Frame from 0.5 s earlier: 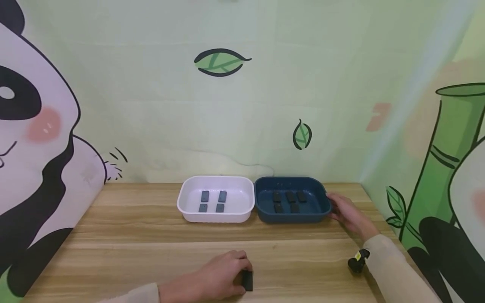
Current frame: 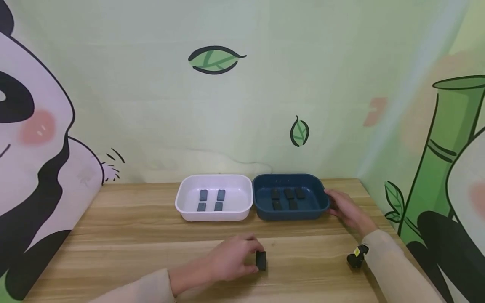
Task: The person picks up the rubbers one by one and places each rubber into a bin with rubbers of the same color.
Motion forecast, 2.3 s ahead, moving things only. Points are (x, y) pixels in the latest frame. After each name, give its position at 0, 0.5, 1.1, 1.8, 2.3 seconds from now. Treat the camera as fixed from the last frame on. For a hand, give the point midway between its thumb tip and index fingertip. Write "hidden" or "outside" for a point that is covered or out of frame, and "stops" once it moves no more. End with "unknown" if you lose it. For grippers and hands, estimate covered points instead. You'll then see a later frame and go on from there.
black rubber: (261, 261) (280, 210) (299, 198) (304, 203) (304, 204)
left hand: (257, 252) (283, 207) (296, 193) (298, 197) (298, 199)

